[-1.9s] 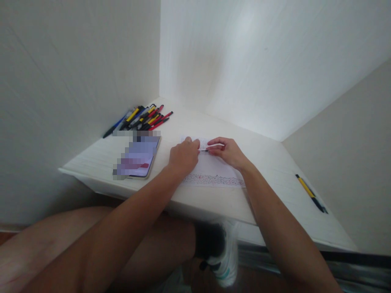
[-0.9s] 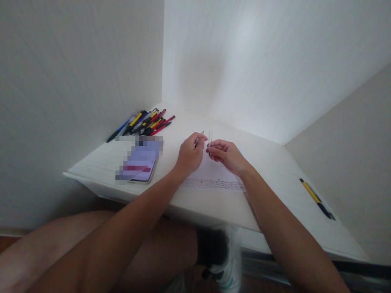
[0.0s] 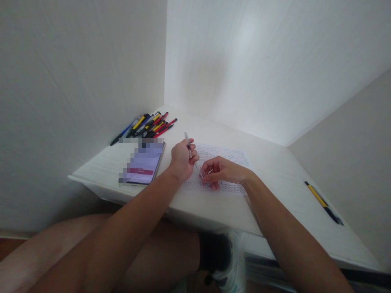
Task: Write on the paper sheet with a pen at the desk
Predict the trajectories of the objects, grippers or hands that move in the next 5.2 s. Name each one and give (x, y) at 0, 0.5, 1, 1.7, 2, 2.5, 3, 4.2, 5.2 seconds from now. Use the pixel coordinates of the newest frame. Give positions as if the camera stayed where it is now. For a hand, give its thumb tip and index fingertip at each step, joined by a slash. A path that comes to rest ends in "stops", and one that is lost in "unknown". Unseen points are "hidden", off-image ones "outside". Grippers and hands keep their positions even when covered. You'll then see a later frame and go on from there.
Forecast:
clear pen with black grip: (189, 146) (197, 142) (199, 142) (200, 140) (204, 140) (208, 144) (211, 149) (214, 156) (222, 145)
clear pen cap: (200, 173) (204, 169) (215, 150) (225, 145) (223, 147) (219, 151) hidden hidden (238, 152)
left hand: (191, 141)/(192, 140) (195, 139)/(201, 140) (205, 142)/(204, 147) (194, 136)/(196, 139) (198, 137)/(199, 136) (197, 134)/(195, 136) (203, 135)/(202, 136) (210, 135)/(213, 135) (207, 132)/(211, 133)
right hand: (203, 182)/(203, 180) (205, 174)/(206, 172) (211, 152)/(211, 152) (218, 145)/(217, 143) (221, 141)/(218, 146) (218, 144)/(214, 153) (211, 151)/(213, 160) (214, 156)/(212, 167) (245, 139)/(217, 143)

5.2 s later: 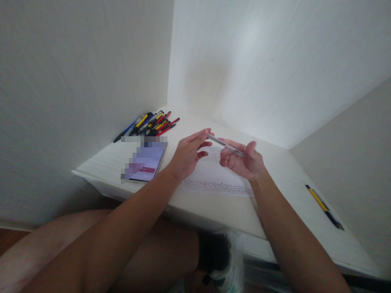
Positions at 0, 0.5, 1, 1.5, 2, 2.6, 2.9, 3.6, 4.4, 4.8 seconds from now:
clear pen with black grip: (225, 145) (235, 142) (221, 156) stops
clear pen cap: (240, 153) (252, 147) (237, 156) stops
left hand: (210, 132)/(214, 133) (232, 163)/(221, 160) (217, 218)/(216, 188) (215, 199)/(217, 188) (216, 200)/(218, 189) (215, 205)/(215, 189) (218, 205)/(223, 189) (219, 205)/(218, 193) (219, 203)/(223, 187) (217, 201)/(218, 190)
right hand: (248, 140)/(220, 143) (231, 135)/(222, 136) (205, 156)/(205, 157) (206, 158)/(206, 162) stops

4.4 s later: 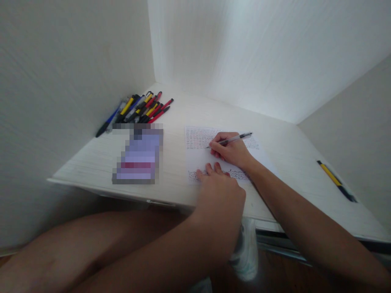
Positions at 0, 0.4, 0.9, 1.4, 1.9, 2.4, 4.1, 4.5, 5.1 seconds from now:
clear pen with black grip: (230, 140) (230, 140) (235, 137) (263, 137) (300, 192) (255, 187) (364, 214) (349, 195) (339, 181)
clear pen cap: (246, 134) (246, 135) (254, 131) (286, 134) (319, 188) (271, 177) (375, 204) hidden hidden
left hand: (231, 193)/(233, 175) (229, 192)/(227, 179) (242, 219)/(248, 199) (235, 231)/(243, 194) (220, 215)/(225, 189) (209, 214)/(213, 188) stops
right hand: (210, 144)/(213, 150) (211, 144)/(213, 150) (214, 138)/(218, 143) (235, 138)/(234, 139) (261, 179)/(263, 182) (227, 180)/(227, 184) outside/(331, 201) unknown

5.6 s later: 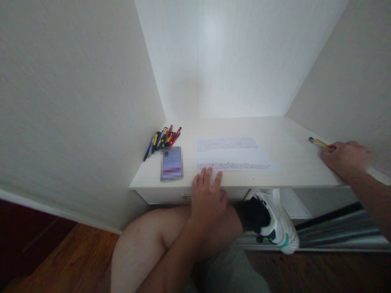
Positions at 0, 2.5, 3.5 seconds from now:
right hand: (324, 146)/(331, 151) (323, 146)/(328, 149) (228, 108)/(226, 124)

